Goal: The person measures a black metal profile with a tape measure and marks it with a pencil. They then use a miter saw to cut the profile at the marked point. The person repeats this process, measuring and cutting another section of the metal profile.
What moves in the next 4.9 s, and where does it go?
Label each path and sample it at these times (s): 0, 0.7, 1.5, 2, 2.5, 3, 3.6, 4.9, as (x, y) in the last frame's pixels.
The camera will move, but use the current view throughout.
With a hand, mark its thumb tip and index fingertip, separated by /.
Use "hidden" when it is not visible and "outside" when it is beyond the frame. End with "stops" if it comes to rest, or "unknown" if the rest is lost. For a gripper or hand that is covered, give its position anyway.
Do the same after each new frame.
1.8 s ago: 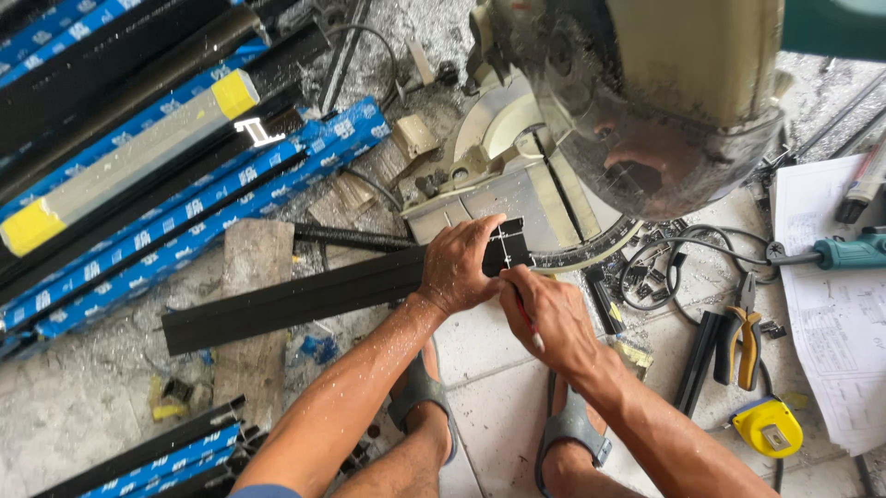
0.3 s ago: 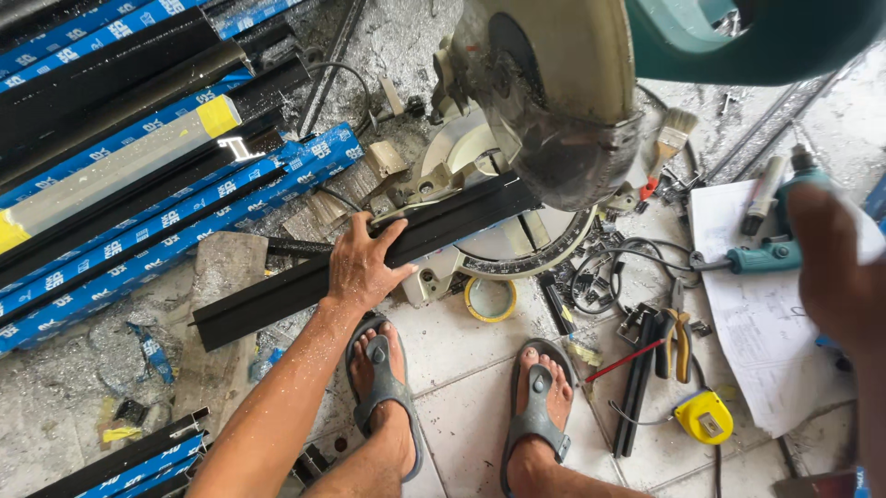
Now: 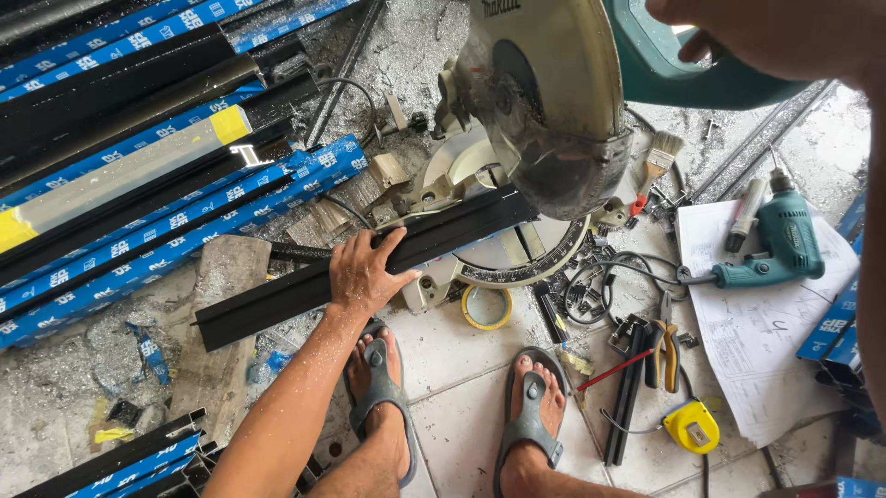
long black metal profile: (367, 268) (360, 270) (357, 268) (357, 268) (356, 268) (353, 268) (341, 273) (343, 272)
Makita miter saw with teal handle: (568, 104) (566, 153) (562, 163) stops
left hand: (416, 275)/(403, 229) (413, 274)/(401, 229) (411, 275)/(399, 232) (410, 274)/(399, 231) (410, 274)/(398, 233) (404, 277)/(393, 234) (388, 282)/(377, 237) (389, 283)/(378, 236)
right hand: outside (657, 210)/(708, 107) (652, 228)/(701, 152) (649, 229)/(700, 154) (649, 230)/(699, 155) (649, 231)/(698, 157) stops

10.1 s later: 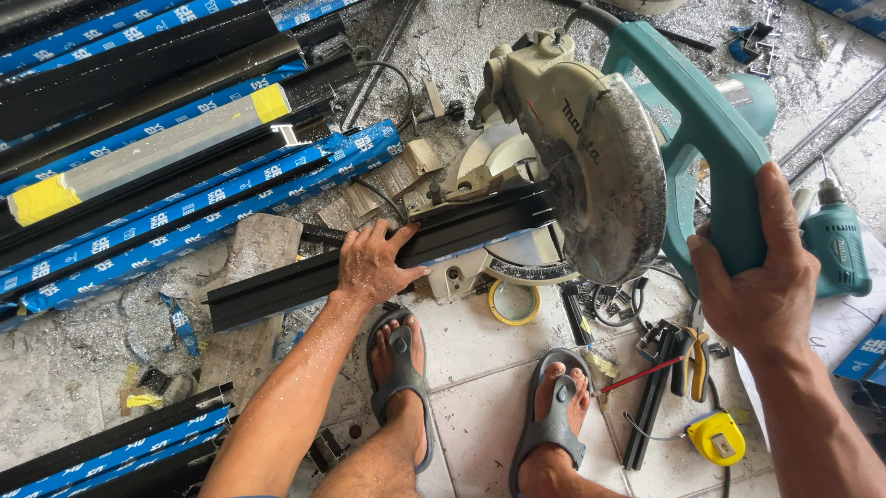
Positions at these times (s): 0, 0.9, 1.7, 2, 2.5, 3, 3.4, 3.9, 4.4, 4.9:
left hand: (426, 272)/(416, 225) (424, 273)/(417, 227) (427, 271)/(418, 226) (428, 271)/(421, 226) (430, 269)/(423, 224) (433, 269)/(425, 224) (435, 270)/(427, 223) (437, 268)/(429, 224) stops

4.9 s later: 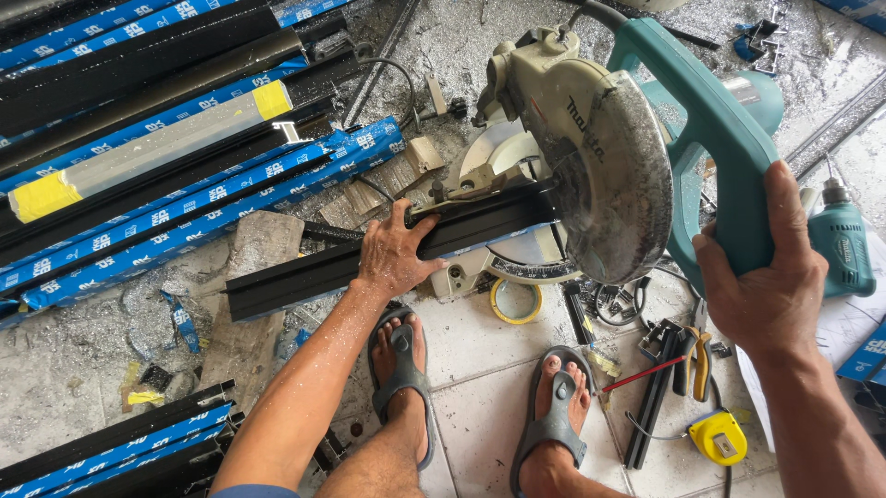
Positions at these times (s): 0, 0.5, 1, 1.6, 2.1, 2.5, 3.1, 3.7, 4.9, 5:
long black metal profile: (396, 250) (391, 252) (382, 255) (384, 254) (386, 254) (390, 253) (380, 256) (374, 258) (384, 255) (385, 255)
left hand: (445, 265)/(436, 219) (438, 267)/(430, 222) (428, 270)/(417, 226) (432, 268)/(421, 225) (435, 268)/(425, 224) (439, 266)/(428, 224) (427, 269)/(417, 227) (421, 272)/(410, 228) (430, 268)/(419, 226) (432, 267)/(421, 225)
right hand: (710, 240)/(780, 169) (709, 236)/(784, 162) (716, 233)/(791, 152) (710, 238)/(784, 164) stops

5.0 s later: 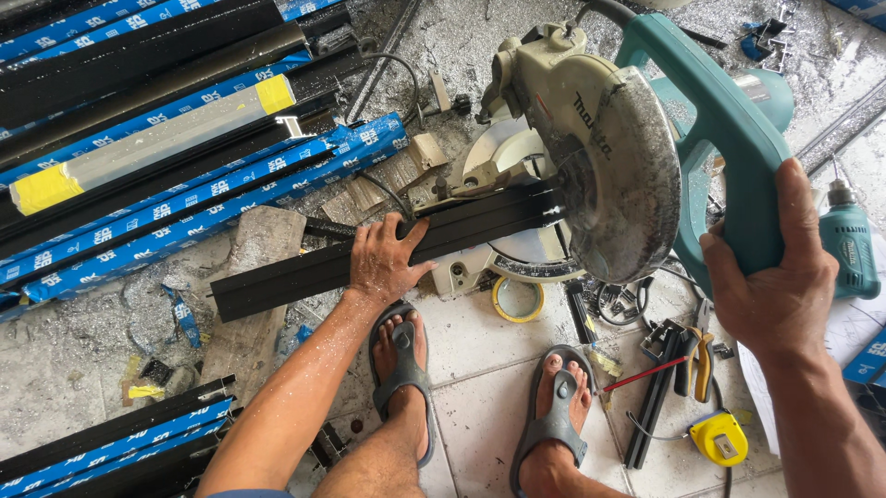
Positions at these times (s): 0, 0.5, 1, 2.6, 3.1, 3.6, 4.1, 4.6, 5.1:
long black metal profile: (388, 252) (392, 249) (396, 249) (377, 264) (331, 289) (334, 291) (343, 283) (343, 275) (346, 275)
Makita miter saw with teal handle: (631, 159) (631, 159) (631, 159) hidden (641, 115) stops
small black profile offcut: (658, 340) (658, 340) (658, 340) (658, 340) (658, 340) (658, 340) (569, 293) (481, 246) (481, 250)
left hand: (435, 264)/(424, 221) (440, 264)/(431, 222) (443, 262)/(435, 221) (417, 282)/(412, 236) (369, 308)/(368, 260) (440, 298)/(435, 240) (459, 287)/(453, 228) (492, 272)/(478, 202) (488, 272)/(479, 203)

